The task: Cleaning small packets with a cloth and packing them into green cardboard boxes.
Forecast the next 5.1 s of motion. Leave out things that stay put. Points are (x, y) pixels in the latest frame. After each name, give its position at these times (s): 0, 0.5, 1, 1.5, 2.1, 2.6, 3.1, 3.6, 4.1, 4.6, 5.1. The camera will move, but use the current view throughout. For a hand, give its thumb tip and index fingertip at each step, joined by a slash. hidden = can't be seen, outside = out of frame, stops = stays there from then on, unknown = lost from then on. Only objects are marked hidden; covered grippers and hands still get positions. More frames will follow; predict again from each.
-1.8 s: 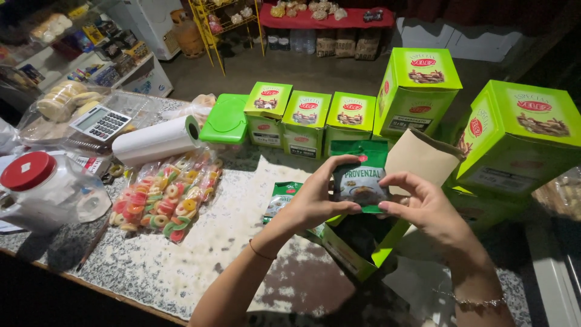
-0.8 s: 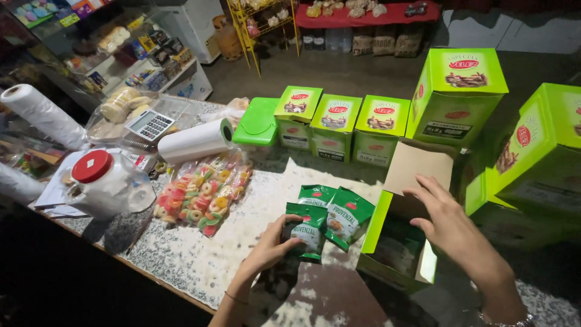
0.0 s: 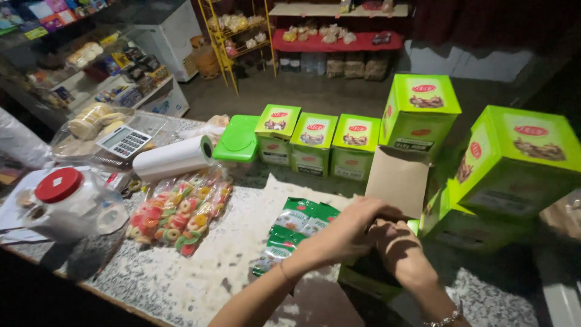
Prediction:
green Provenzal spice packet: hidden hidden (382, 237) (395, 216) (377, 190) (372, 203) (356, 198) (316, 257) (320, 266) (289, 267) (289, 267)
lime green cardboard box with flap lid: (377, 259) (382, 258) (382, 265) (383, 264) (383, 264) (383, 264) (383, 264) (386, 261) (384, 262) (389, 256) (388, 255)
left hand: (394, 231)/(400, 218) (392, 225)/(392, 203) (393, 231)/(378, 201) (388, 230)/(387, 213) (373, 204)/(357, 183) (372, 219)/(368, 179) (346, 216)/(343, 174) (309, 280)/(304, 239) (313, 287)/(315, 245) (390, 292)/(391, 230) (390, 290)/(384, 229)
right hand: (381, 238)/(377, 240) (377, 233)/(374, 235) (390, 218)/(388, 209) (429, 190)/(437, 173) (392, 223)/(415, 165) (393, 241)/(397, 178) (421, 219)/(424, 180) (405, 239)/(413, 209) (393, 231)/(392, 220) (397, 240)/(386, 240) (392, 233)/(380, 227)

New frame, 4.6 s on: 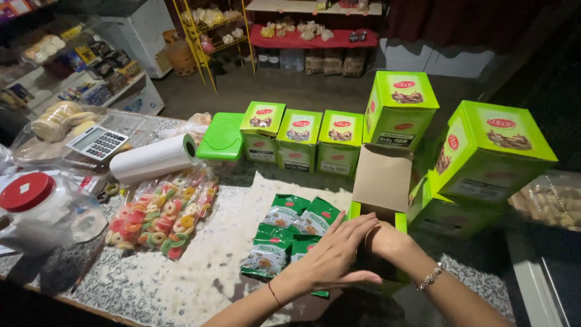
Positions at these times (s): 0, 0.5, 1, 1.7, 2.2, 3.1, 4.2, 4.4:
green Provenzal spice packet: hidden hidden (375, 235) (358, 219) (345, 213) (293, 233) (286, 229) (286, 229)
white cleaning cloth: (422, 291) (422, 291) (422, 291) (422, 291) (422, 291) (422, 305) (369, 166) (348, 186)
left hand: (381, 282)/(379, 222) (380, 280)/(373, 222) (380, 282)/(367, 214) (345, 225)/(340, 199) (343, 223)/(330, 193) (288, 245)/(285, 225) (368, 218)/(374, 195) (359, 216)/(376, 203)
right hand: (382, 232)/(372, 232) (377, 225)/(366, 220) (371, 235)/(367, 221) (368, 192)/(368, 203) (355, 182)/(365, 209) (431, 310)/(429, 290) (368, 187)/(366, 166) (364, 212)/(347, 188)

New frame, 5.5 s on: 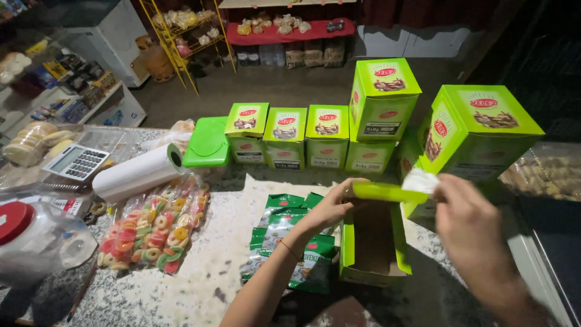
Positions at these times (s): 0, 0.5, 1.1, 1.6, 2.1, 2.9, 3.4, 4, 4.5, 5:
lime green cardboard box with flap lid: (373, 243) (373, 244) (377, 244) (375, 243) (375, 244) (380, 246) (380, 249) (378, 255) stops
white cleaning cloth: (420, 183) hidden hidden hidden (383, 230) (389, 274) (381, 217) (364, 197) (364, 196) (344, 210)
left hand: (355, 206)/(370, 183) (363, 192)/(344, 202) (361, 197)/(361, 204) (361, 196)/(361, 203) (360, 196)/(360, 204) (361, 198)/(359, 203) (359, 197)/(350, 169) (360, 202)/(352, 174) (343, 188)/(335, 165) (339, 187)/(332, 172)
right hand: (445, 207)/(433, 194) (378, 256)/(351, 259) (384, 270)/(385, 266) (373, 270)/(374, 268) (361, 256)/(363, 256) (399, 283)/(378, 275) (385, 221)/(375, 210) (370, 188)/(384, 174) (396, 180)/(410, 172) (336, 239)/(339, 195)

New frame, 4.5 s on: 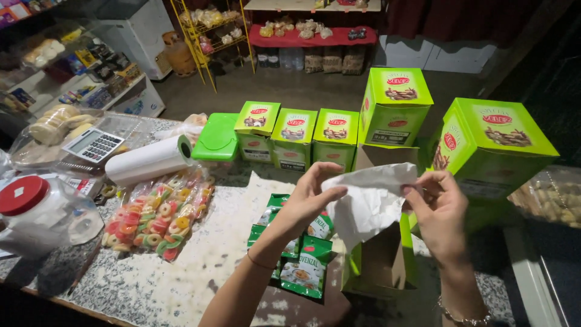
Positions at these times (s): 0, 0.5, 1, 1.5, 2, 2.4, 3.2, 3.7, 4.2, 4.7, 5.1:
green Provenzal spice packet: (280, 227) (280, 227) (282, 232) (296, 226) (336, 212) (349, 204) (351, 191) (353, 189) (342, 199) (343, 198) (356, 187)
white cleaning cloth: (368, 202) (347, 212) (378, 198) (372, 195) (377, 193) (396, 187) (333, 197) (334, 193) (349, 181) (352, 180) (338, 191)
left hand: (349, 193)/(342, 169) (344, 191)/(339, 176) (295, 217)/(294, 203) (297, 200)/(298, 208) (322, 182)/(325, 161) (331, 167)/(348, 172) (306, 164)/(355, 167) (316, 165)/(356, 175) (331, 171)/(363, 172) (321, 167)/(355, 177) (313, 166)/(354, 163)
right hand: (404, 190)/(419, 183) (336, 242)/(343, 198) (389, 211)/(378, 186) (395, 215)/(374, 183) (359, 206)/(355, 188) (373, 196)/(381, 189) (321, 235)/(328, 185) (320, 244)/(342, 177) (335, 228)/(356, 172) (339, 224)/(362, 172) (319, 239)/(336, 179)

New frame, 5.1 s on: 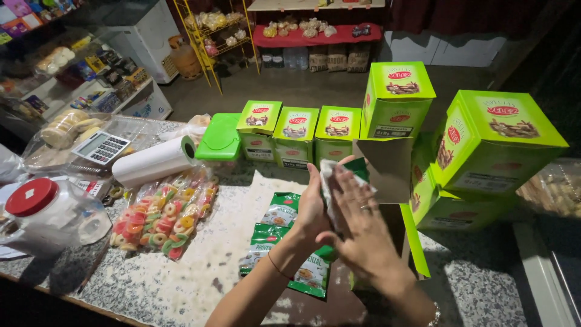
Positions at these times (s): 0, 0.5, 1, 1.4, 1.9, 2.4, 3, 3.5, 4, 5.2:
green Provenzal spice packet: (354, 184) (346, 180) (338, 194) (350, 195) (336, 191) (327, 169) (322, 170) (323, 170) (351, 179) (343, 184)
white cleaning cloth: (336, 189) (324, 192) (364, 176) (391, 187) (345, 178) (325, 208) (327, 225) (321, 218) (326, 189) (399, 196)
left hand: (311, 164)/(353, 160) (300, 159)/(342, 152) (301, 159)/(341, 152) (347, 173)/(340, 180) (320, 165)/(348, 180) (293, 153)/(351, 163) (280, 156)/(330, 150) (285, 151)/(338, 152) (305, 160)/(365, 172) (336, 174)/(351, 174)
right hand: (317, 238)/(334, 177) (311, 251)/(325, 184) (337, 214)/(360, 245) (359, 201)/(374, 191) (374, 219)/(351, 173) (336, 222)/(324, 194) (327, 228)/(318, 218) (338, 223)/(316, 204) (312, 254)/(330, 183) (371, 197)/(377, 187)

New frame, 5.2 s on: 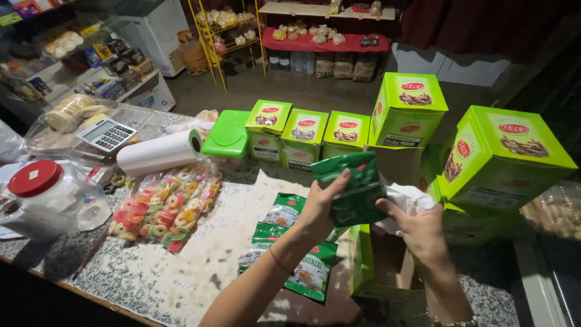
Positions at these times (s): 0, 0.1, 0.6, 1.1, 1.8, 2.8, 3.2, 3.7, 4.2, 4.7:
green Provenzal spice packet: (352, 188) (351, 187) (345, 179) (346, 172) (352, 180) (358, 197) (375, 194) (395, 199) (406, 251) (385, 259)
white cleaning cloth: (407, 204) (407, 204) (372, 192) (342, 198) (345, 197) (361, 189) (392, 202) (454, 195) (417, 215) (378, 225)
left hand: (349, 177)/(362, 178) (342, 165)/(356, 165) (319, 159)/(354, 158) (310, 156)/(350, 159) (323, 163)/(371, 168) (330, 171)/(383, 173) (347, 181)/(370, 158) (373, 199)/(372, 175) (352, 189)/(358, 178) (317, 206)/(326, 211)
right hand: (379, 202)/(385, 194) (377, 196)/(390, 198) (399, 218)/(379, 177) (355, 220)/(346, 186) (333, 228)/(351, 180) (342, 243)/(372, 171) (370, 216)/(381, 222) (416, 194)/(456, 181) (410, 232)/(414, 214) (404, 238)/(391, 235)

